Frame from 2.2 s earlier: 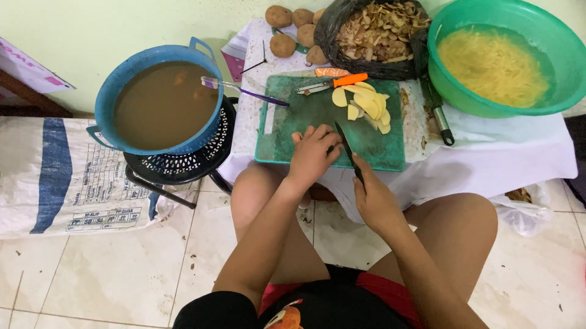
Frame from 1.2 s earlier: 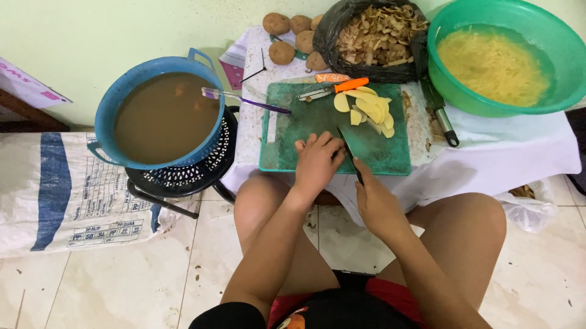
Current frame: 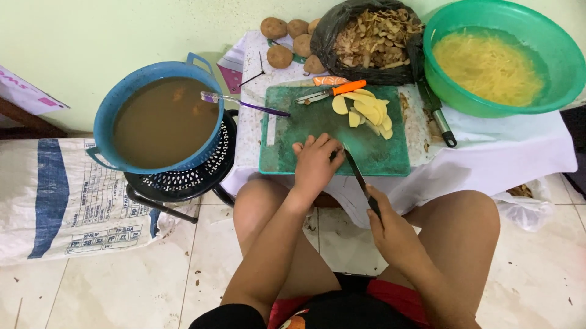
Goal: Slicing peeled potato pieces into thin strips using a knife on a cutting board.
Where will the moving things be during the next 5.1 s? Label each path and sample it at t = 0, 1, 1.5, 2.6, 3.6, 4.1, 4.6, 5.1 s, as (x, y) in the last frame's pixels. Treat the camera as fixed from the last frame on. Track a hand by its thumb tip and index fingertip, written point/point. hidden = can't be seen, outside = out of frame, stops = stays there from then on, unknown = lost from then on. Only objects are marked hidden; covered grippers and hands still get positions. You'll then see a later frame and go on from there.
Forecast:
black-handled kitchen knife: (362, 182) (362, 185) (352, 165) (353, 167) (360, 180) (347, 160) (359, 181) (352, 170)
right hand: (370, 216)/(370, 188) (372, 209)/(368, 186) (360, 188)/(358, 165) (363, 187)/(359, 167) (369, 202)/(365, 178) (355, 182)/(352, 160) (370, 206)/(366, 181) (361, 194)/(358, 172)

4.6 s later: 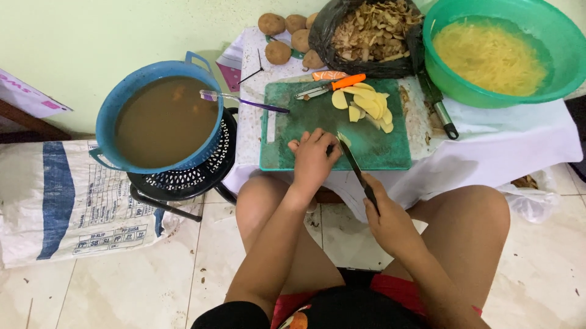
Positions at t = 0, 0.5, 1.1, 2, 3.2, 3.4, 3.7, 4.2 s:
black-handled kitchen knife: (359, 175) (351, 165) (358, 173) (359, 180) (349, 163) (343, 154) (360, 177) (368, 176)
right hand: (369, 200)/(366, 175) (360, 188)/(358, 167) (369, 198)/(364, 176) (372, 209)/(368, 184) (359, 186)/(355, 164) (355, 178)/(351, 157) (371, 202)/(367, 179) (374, 194)/(375, 172)

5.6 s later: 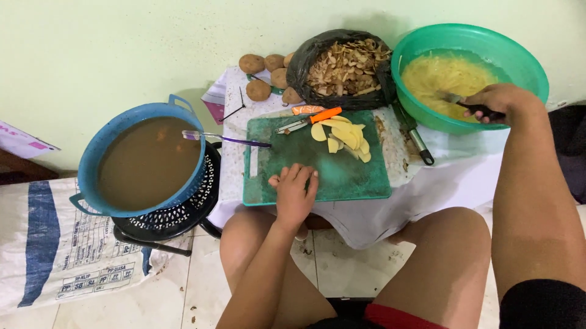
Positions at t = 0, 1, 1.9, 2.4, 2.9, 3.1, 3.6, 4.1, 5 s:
black-handled kitchen knife: (465, 102) (507, 88) (342, 111) (331, 139) (357, 198) (356, 203) (337, 181) (344, 193) (341, 191)
left hand: (315, 175)/(314, 171) (319, 175)/(317, 174) (319, 168)/(318, 173) (297, 165)/(298, 163) (317, 183)/(316, 172) (317, 185)/(316, 172) (320, 182)/(321, 171) stops
right hand: (462, 100)/(465, 114) (510, 101)/(524, 95) (353, 123)/(357, 122) (342, 157)/(342, 150) (366, 217)/(366, 199) (364, 229)/(364, 204) (349, 198)/(344, 182) (355, 211)/(347, 189) (352, 212)/(346, 190)

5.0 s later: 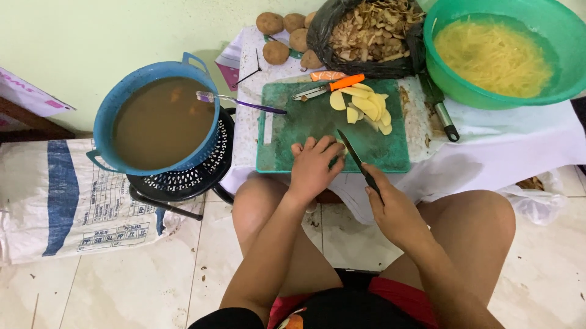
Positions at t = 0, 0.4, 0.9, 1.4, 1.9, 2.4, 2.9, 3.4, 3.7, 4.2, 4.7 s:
black-handled kitchen knife: (361, 166) (353, 156) (362, 172) (365, 177) (361, 170) (356, 163) (367, 178) (350, 156) (366, 179) (358, 167) (367, 177)
right hand: (370, 188)/(365, 165) (364, 182)/(358, 159) (374, 194)/(369, 171) (377, 202)/(371, 178) (372, 190)/(366, 168) (367, 185)/(361, 164) (378, 197)/(372, 173) (361, 179)/(358, 159) (377, 202)/(372, 180) (369, 188)/(364, 167) (378, 199)/(373, 176)

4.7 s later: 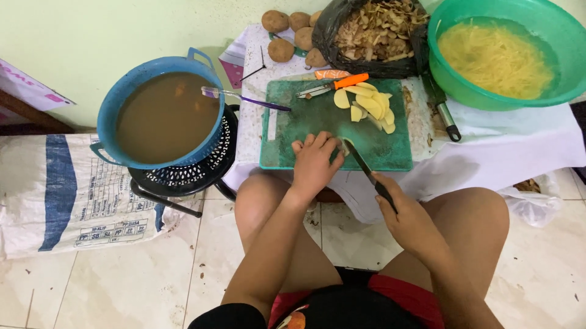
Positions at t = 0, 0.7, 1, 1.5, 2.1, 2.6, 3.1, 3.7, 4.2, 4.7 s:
black-handled kitchen knife: (370, 175) (359, 165) (368, 173) (353, 157) (362, 164) (362, 166) (351, 155) (368, 168) (364, 171) (358, 164)
right hand: (381, 196)/(375, 173) (368, 186)/(364, 166) (378, 192)/(371, 168) (363, 178)/(358, 157) (371, 184)/(368, 161) (372, 186)/(367, 163) (364, 176)/(358, 153) (381, 185)/(372, 161) (377, 190)/(369, 167) (367, 181)/(363, 160)

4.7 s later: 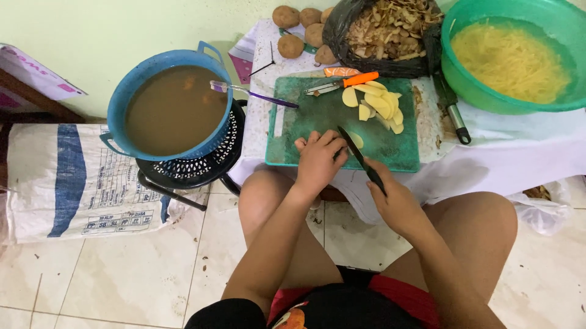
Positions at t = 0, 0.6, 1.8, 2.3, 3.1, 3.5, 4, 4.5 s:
black-handled kitchen knife: (363, 162) (384, 167) (532, 79) (565, 71) (393, 135) (409, 154) (418, 162) (371, 168)
half-round potato slice: (354, 141) (354, 140) (507, 28) hidden hidden hidden hidden hidden
half-moon potato slice: (350, 97) (350, 97) (350, 97) (350, 97) (350, 97) (348, 99) (342, 101) (344, 141)
left hand: (345, 147)/(346, 146) (345, 146)/(347, 145) (345, 150)/(345, 144) (347, 154)/(347, 148) (349, 149)/(346, 143) (351, 112)/(346, 95) (338, 92)/(334, 93) (337, 130)/(337, 125)
right hand: (371, 180)/(368, 158) (394, 188)/(390, 166) (544, 89)/(539, 84) (568, 88)/(581, 80) (400, 146)/(402, 138) (418, 170)/(418, 161) (426, 177)/(425, 168) (379, 182)/(379, 160)

